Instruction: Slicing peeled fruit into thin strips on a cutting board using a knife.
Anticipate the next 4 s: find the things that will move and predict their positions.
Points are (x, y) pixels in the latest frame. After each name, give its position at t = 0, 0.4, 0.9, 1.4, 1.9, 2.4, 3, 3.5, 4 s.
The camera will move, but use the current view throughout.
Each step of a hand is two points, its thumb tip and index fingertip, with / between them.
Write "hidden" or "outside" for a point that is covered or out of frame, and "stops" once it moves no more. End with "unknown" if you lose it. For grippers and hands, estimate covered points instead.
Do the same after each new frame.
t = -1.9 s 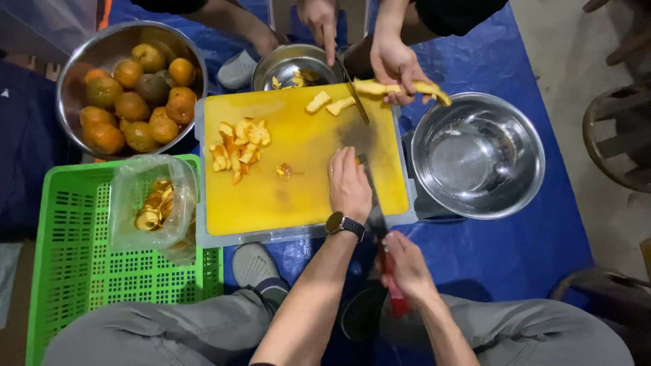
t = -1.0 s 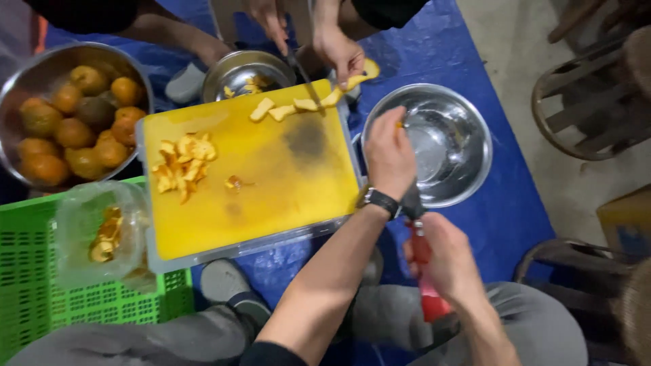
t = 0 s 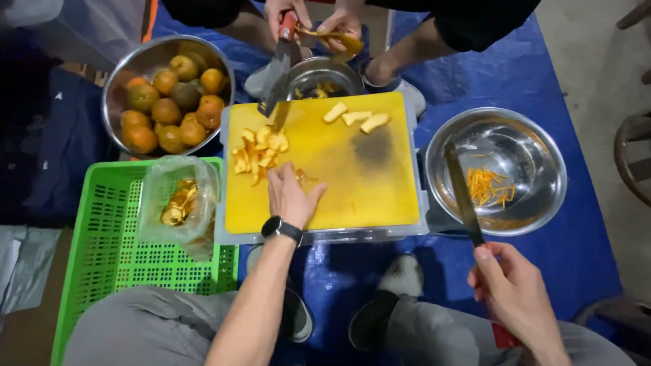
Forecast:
red-handled knife: (475, 232) (409, 240) (379, 227) (382, 219) (419, 199) (429, 197) (410, 210) (388, 220) (358, 244)
small clump of peel scraps: (302, 177) (331, 185) hidden hidden hidden (380, 171) stops
long orange peel piece: hidden hidden hidden hidden hidden hidden (248, 170) (243, 173) (294, 176)
left hand: (323, 185)/(291, 167) (331, 190)/(335, 178) (263, 183)/(262, 171) (230, 185)/(228, 177) (222, 183)/(225, 174) (219, 180)/(220, 173) (242, 169)/(238, 155) (227, 159)/(230, 157) (290, 167)/(292, 168)
right hand: (480, 247)/(475, 261) (415, 251)/(409, 263) (386, 235)/(382, 246) (385, 231)/(379, 248) (424, 205)/(429, 224) (447, 210)/(454, 212) (420, 218)/(424, 238) (396, 227)/(403, 246) (363, 254)/(362, 266)

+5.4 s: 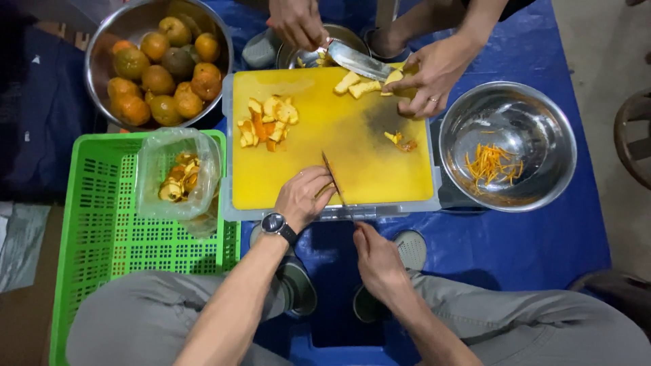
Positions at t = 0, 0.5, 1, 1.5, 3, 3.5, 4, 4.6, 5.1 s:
red-handled knife: (349, 213) (380, 206) (395, 206) (391, 211) (335, 222) (349, 224) (347, 218) (383, 217) (382, 223)
left hand: (334, 187)/(332, 182) (338, 191)/(332, 179) (336, 188)/(331, 177) (284, 155)/(287, 137) (306, 173)/(295, 184) (308, 177)/(296, 186) (291, 173)/(294, 175) (334, 172)/(331, 165) (323, 174)/(323, 170)
right hand: (357, 231)/(353, 225) (386, 220)/(381, 214) (406, 219)/(400, 223) (397, 220)/(388, 229) (351, 250)/(346, 240) (358, 243)/(354, 239) (357, 242)/(353, 239) (390, 230)/(381, 241) (389, 233)/(385, 252)

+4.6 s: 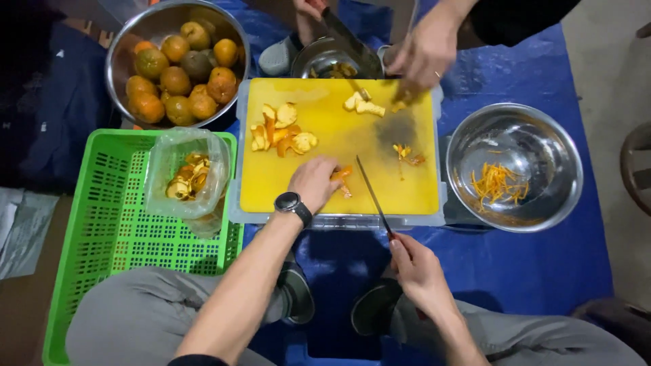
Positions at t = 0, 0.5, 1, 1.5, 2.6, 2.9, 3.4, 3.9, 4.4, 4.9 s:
red-handled knife: (388, 228) (386, 233) (393, 232) (394, 232) (406, 226) (409, 221) (394, 224) (372, 236) (351, 237) (361, 237)
orange peel piece with pale pith: (342, 173) (332, 175) (342, 168) (329, 170) (392, 170) (406, 167) stops
wide pale peel piece: hidden hidden hidden hidden hidden hidden hidden (319, 184) (299, 200) (298, 190)
left hand: (340, 180)/(338, 173) (331, 181)/(331, 177) (338, 170)/(339, 164) (320, 175)/(326, 171) (306, 164)/(311, 154) (294, 161)/(295, 147) (298, 126)/(312, 115) (310, 176)/(308, 178) (303, 190)/(308, 182) (296, 186)/(302, 176)
right hand: (393, 241)/(383, 251) (392, 244)/(388, 263) (398, 243)/(392, 258) (398, 242)/(392, 257) (410, 236)/(408, 256) (415, 232)/(403, 241) (402, 238)/(389, 237) (379, 248)/(372, 262) (368, 259)/(365, 253) (370, 257)/(369, 242)

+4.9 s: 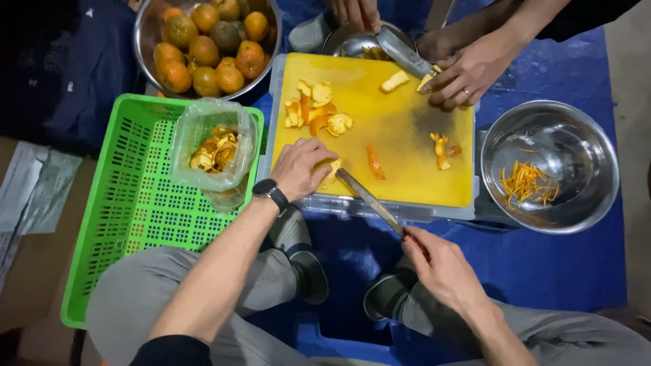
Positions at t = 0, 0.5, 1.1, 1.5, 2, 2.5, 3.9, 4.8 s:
red-handled knife: (395, 224) (392, 215) (384, 209) (387, 208) (383, 209) (414, 215) (400, 225) (384, 220)
wide pale peel piece: (331, 172) (327, 171) (327, 172) (325, 174) (324, 172) (329, 168) (332, 165) (353, 179)
left hand: (330, 167)/(336, 158) (325, 185)/(335, 164) (325, 186)/(335, 165) (326, 185)/(336, 165) (327, 182)/(342, 160) (327, 179)/(333, 159) (335, 167)/(323, 161) (352, 184)/(353, 176)
right hand: (404, 243)/(401, 229) (402, 235)/(403, 214) (392, 229)/(394, 206) (395, 227)/(397, 204) (389, 228)/(386, 216) (417, 239)/(422, 220) (408, 246)/(399, 243) (393, 239)/(384, 233)

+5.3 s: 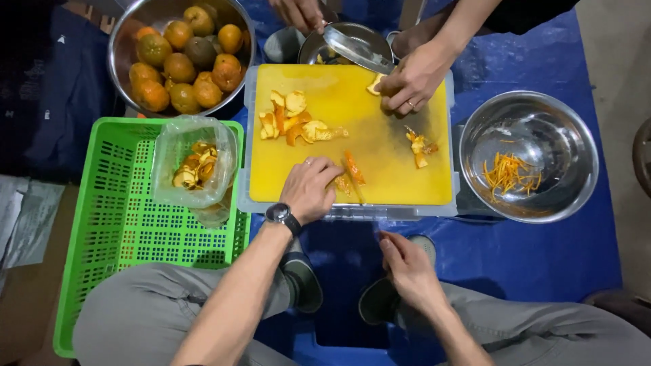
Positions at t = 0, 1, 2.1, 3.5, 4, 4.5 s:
red-handled knife: (370, 218) (358, 225) (361, 231) (411, 206) (417, 205) (430, 205)
long orange peel piece: (354, 168) (354, 168) (354, 168) (337, 182) (356, 174) (355, 175)
left hand: (329, 186)/(340, 173) (338, 191)/(337, 182) (326, 159)/(337, 155) (331, 170)/(340, 166) (360, 180)/(352, 171) (401, 141)/(417, 136)
right hand: (384, 240)/(375, 237) (365, 248)/(357, 240) (371, 256)/(367, 247) (417, 227)/(413, 222) (422, 221)/(423, 213) (429, 227)/(436, 209)

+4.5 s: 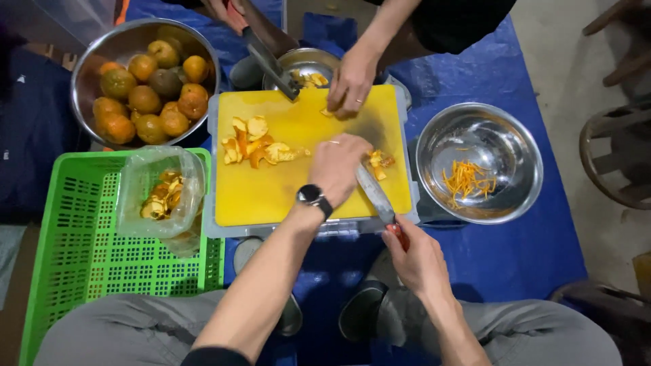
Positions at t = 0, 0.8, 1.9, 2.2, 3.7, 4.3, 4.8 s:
red-handled knife: (387, 213) (341, 227) (345, 227) (338, 232) (338, 237) (330, 232) (336, 237)
left hand: (356, 155)/(371, 149) (312, 194)/(314, 193) (315, 191)/(313, 191) (311, 195)/(313, 194) stops
right hand: (386, 235)/(394, 217) (350, 245)/(342, 240) (351, 235)/(349, 257) (347, 246)/(341, 253) (347, 246)/(353, 274) (333, 242)/(334, 261) (345, 249)/(336, 260)

